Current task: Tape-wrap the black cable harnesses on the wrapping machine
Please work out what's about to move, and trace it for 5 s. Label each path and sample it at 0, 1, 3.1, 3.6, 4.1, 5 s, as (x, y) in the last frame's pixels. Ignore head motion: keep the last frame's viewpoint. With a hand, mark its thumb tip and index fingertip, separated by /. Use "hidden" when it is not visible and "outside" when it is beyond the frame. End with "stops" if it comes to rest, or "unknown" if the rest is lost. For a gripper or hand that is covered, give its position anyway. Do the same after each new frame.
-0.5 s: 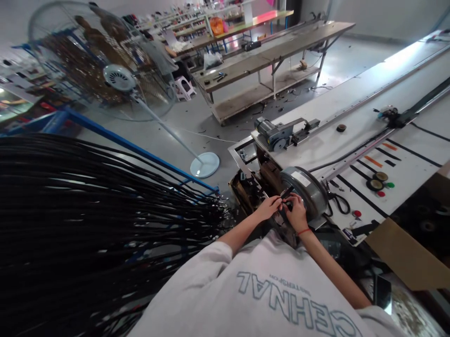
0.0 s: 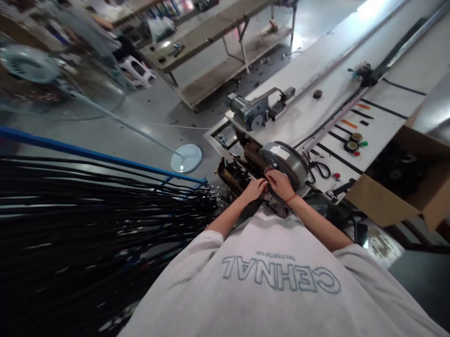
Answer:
black cable harness: (327, 120) (306, 142) (313, 140) (313, 140) (313, 140) (256, 196)
left hand: (266, 182)/(267, 189) (253, 203)/(250, 212) unknown
right hand: (267, 178)/(264, 181) (336, 176)/(350, 183) stops

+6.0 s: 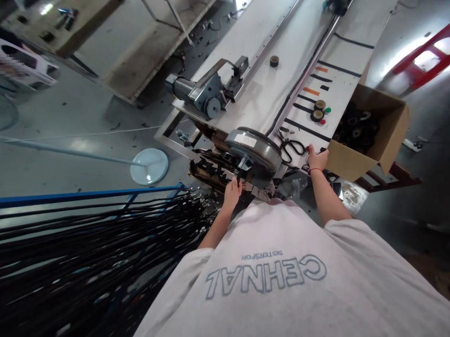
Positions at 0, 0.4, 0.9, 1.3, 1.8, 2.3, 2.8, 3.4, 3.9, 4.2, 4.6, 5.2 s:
black cable harness: (239, 176) (242, 190) (233, 191) (239, 181) (240, 181) (236, 193) (232, 193) (240, 179) (240, 186) (238, 186) (238, 192) (240, 182)
left hand: (235, 176)/(242, 188) (250, 205)/(245, 209) (232, 196)/(229, 205) (243, 182)/(242, 189) (243, 184)/(244, 190) (230, 209)/(229, 214) (230, 202)/(228, 209) (243, 181)/(243, 188) (242, 192)/(242, 194) (241, 193)/(240, 196) (240, 201)/(239, 201) (239, 187)/(242, 192)

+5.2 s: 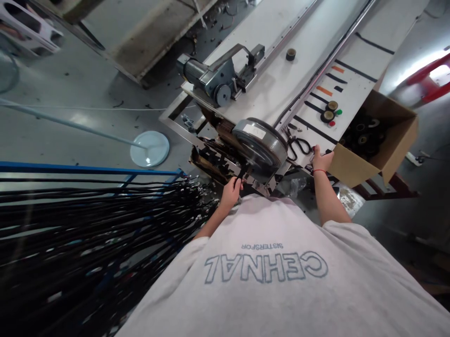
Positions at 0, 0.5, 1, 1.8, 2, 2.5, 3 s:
black cable harness: (240, 175) (243, 172) (244, 171) (242, 173) (247, 163) (285, 107) (287, 102)
black scissors: (297, 145) (297, 145) (297, 145) (297, 145) (297, 145) (296, 152) (301, 170)
left hand: (240, 179)/(242, 185) (245, 171)/(246, 176) (245, 173)/(247, 182) (249, 166)/(243, 175) (250, 153)/(249, 160) (235, 149)/(229, 148) (235, 153)/(230, 162)
right hand: (316, 146)/(330, 151) (318, 146)/(330, 150) (317, 146)/(329, 150) (293, 124)/(290, 127) (247, 106)/(253, 121) (296, 163)/(296, 158) (287, 176)/(285, 175)

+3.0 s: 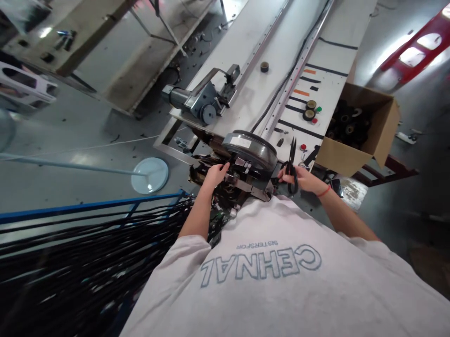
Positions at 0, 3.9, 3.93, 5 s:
black scissors: (291, 168) (290, 150) stops
left hand: (230, 163)/(227, 173) (244, 175)/(247, 186) (242, 174)/(245, 186) unknown
right hand: (281, 177)/(281, 175) (270, 93)/(276, 96) (270, 93)/(276, 96) outside/(233, 313)

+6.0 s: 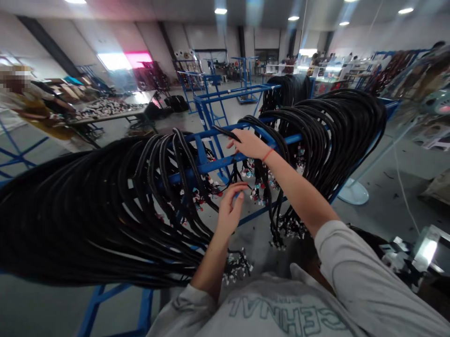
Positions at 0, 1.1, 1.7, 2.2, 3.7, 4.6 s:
black cable harness: (226, 135) outside outside outside outside outside
left hand: (241, 192)/(246, 189) outside/(415, 328) outside outside (440, 336)/(406, 326) outside
right hand: (234, 138)/(228, 138) outside outside outside unknown

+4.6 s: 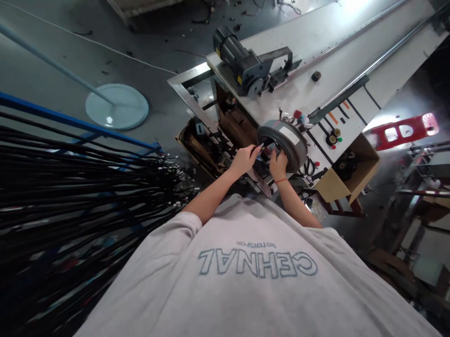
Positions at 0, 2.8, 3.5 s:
black cable harness: (263, 150) (290, 133) (267, 127)
long grey clamp lever: (339, 99) (339, 99) (294, 132)
left hand: (259, 148)/(259, 154) (270, 155)/(270, 156) (260, 157)/(262, 156)
right hand: (271, 150)/(268, 149) (313, 131)/(291, 137) (305, 112)/(307, 121)

